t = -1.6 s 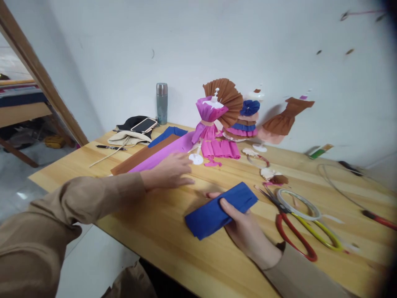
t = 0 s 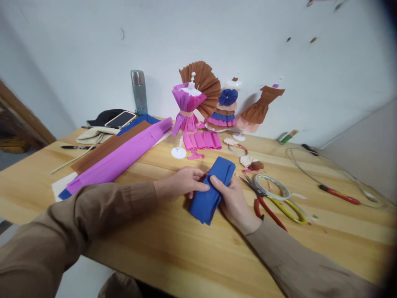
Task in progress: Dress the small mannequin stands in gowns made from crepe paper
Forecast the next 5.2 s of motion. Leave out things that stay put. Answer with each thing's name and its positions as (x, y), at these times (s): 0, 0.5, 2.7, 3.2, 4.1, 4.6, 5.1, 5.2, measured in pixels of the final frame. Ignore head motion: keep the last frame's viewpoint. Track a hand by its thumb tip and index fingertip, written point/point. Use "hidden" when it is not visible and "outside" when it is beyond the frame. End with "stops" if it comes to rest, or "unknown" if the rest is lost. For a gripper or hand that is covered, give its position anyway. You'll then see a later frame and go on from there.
small blue crepe paper piece: (212, 190) (205, 185) (205, 184) (195, 180) (209, 185) (234, 182) (244, 183) (244, 183)
white tape roll: (272, 187) (272, 187) (272, 187) (272, 187) (272, 187) (257, 182) stops
left hand: (213, 189)/(213, 181) (211, 175)/(209, 178) (202, 170)/(203, 174) (198, 167)/(200, 170) (209, 185)/(204, 183) (239, 185)/(250, 185) (250, 188)/(247, 187) (250, 188)/(246, 187)
right hand: (210, 175)/(210, 175) (208, 178)/(211, 184) (215, 173)/(211, 179) (263, 193)/(263, 191) (258, 201)/(267, 205) (263, 209)/(269, 214) stops

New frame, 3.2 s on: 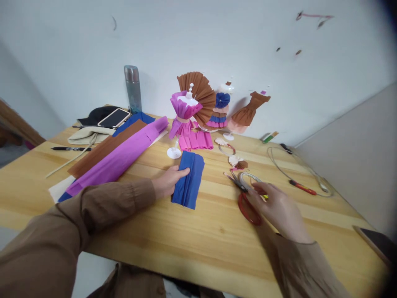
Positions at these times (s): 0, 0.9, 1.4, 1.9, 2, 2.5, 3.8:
small blue crepe paper piece: (189, 179) (204, 183) (224, 180) (232, 180) (232, 181) (233, 181) (229, 169)
red and yellow scissors: (247, 194) (249, 192) (246, 198) (251, 198) (252, 198) (247, 199) (295, 204)
white tape roll: (251, 181) (251, 181) (242, 181) (241, 179) (241, 179) (242, 180) hidden
left hand: (193, 169)/(194, 171) (203, 187)/(199, 186) (227, 184)/(236, 184) (236, 186)/(234, 184) (236, 185)/(233, 184) (239, 187)/(236, 184) (245, 154)/(247, 163)
right hand: (246, 191)/(246, 188) (242, 198)/(249, 200) (246, 204)/(250, 207) (247, 203)/(251, 207) (247, 203)/(250, 207) (245, 208)/(246, 213) (277, 204)/(290, 210)

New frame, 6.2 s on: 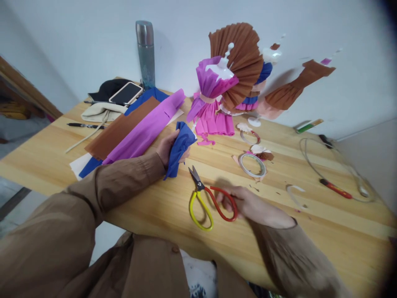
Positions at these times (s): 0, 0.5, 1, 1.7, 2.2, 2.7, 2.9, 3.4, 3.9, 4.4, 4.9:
small blue crepe paper piece: (180, 147) (180, 146) (179, 144) (180, 145) (181, 146) (184, 149) (187, 151) (189, 158) (196, 170) (199, 170) (196, 166)
left hand: (180, 127)/(185, 145) (179, 128)/(183, 143) (176, 126)/(180, 142) (181, 124)/(184, 142) (182, 126)/(186, 143) (183, 130)/(190, 141) (188, 134)/(194, 142) (197, 149)/(197, 147) (206, 163)/(203, 160) (201, 164)/(198, 159) (195, 156)/(193, 156)
right hand: (224, 196)/(220, 199) (191, 173)/(188, 176) (184, 161)/(185, 162) (267, 169)/(272, 181) (275, 173)/(284, 184) (246, 166)/(242, 169) (212, 162)/(208, 155) (207, 154)/(218, 168) (266, 144)/(251, 150) (212, 158)/(215, 156) (205, 164)/(204, 160)

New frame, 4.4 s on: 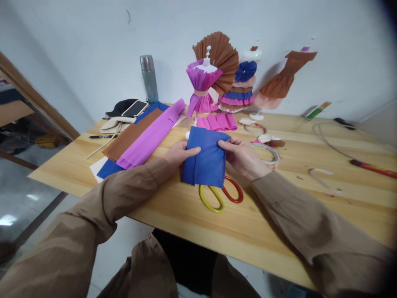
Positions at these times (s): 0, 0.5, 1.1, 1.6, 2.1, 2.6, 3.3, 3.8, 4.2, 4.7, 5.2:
small blue crepe paper piece: (205, 157) (202, 154) (205, 155) (204, 151) (209, 149) (206, 153) (200, 159) (201, 154) (203, 156) (202, 156) (208, 154)
left hand: (205, 149)/(203, 149) (199, 145)/(198, 148) (203, 151)/(199, 147) (201, 142)/(201, 148) (205, 154)/(205, 135) (206, 157)/(199, 153) (208, 147)/(209, 156) (198, 149)/(201, 146) (196, 150)/(197, 148) (205, 151)/(208, 149) (198, 150)/(199, 145)
right hand: (215, 142)/(218, 142) (209, 148)/(208, 147) (206, 150)/(208, 147) (204, 154)/(205, 153) (203, 153)/(201, 147) (204, 150)/(205, 150) (197, 154)/(199, 157) (208, 149)/(210, 152) (210, 144)/(212, 150) (209, 144)/(210, 151) (218, 139)/(215, 147)

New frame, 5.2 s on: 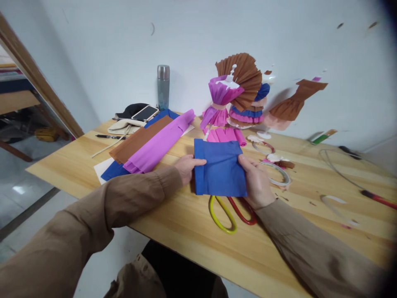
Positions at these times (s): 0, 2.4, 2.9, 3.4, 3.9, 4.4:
small blue crepe paper piece: (220, 167) (211, 175) (176, 152) (171, 156) stops
brown crepe paper sheet: (140, 139) (140, 139) (140, 139) (140, 139) (146, 133) (137, 109)
left hand: (210, 163)/(212, 158) (203, 171)/(206, 166) (180, 141)/(173, 139) (144, 138)/(143, 132) (147, 131)/(143, 128) (140, 115)/(137, 114)
right hand: (234, 154)/(229, 161) (232, 188)/(231, 184) (230, 187)/(230, 181) stops

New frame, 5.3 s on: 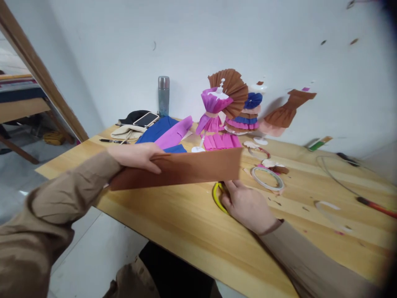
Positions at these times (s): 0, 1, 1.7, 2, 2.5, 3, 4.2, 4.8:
small blue crepe paper piece: (176, 149) (176, 149) (176, 149) (174, 154) (188, 163) stops
magenta crepe paper sheet: (172, 136) (172, 136) (166, 146) (167, 144) (165, 141) (154, 147) stops
brown crepe paper sheet: (177, 168) hidden (162, 144) (161, 143) (167, 145) (166, 188) stops
large blue crepe paper sheet: (155, 132) (155, 132) (155, 132) (155, 132) (155, 132) (155, 132) (134, 135) (154, 177)
cream crepe paper sheet: (104, 171) (104, 171) hidden hidden hidden (108, 172) (85, 105) (127, 107)
right hand: (224, 191)/(226, 189) (224, 191)/(222, 183) stops

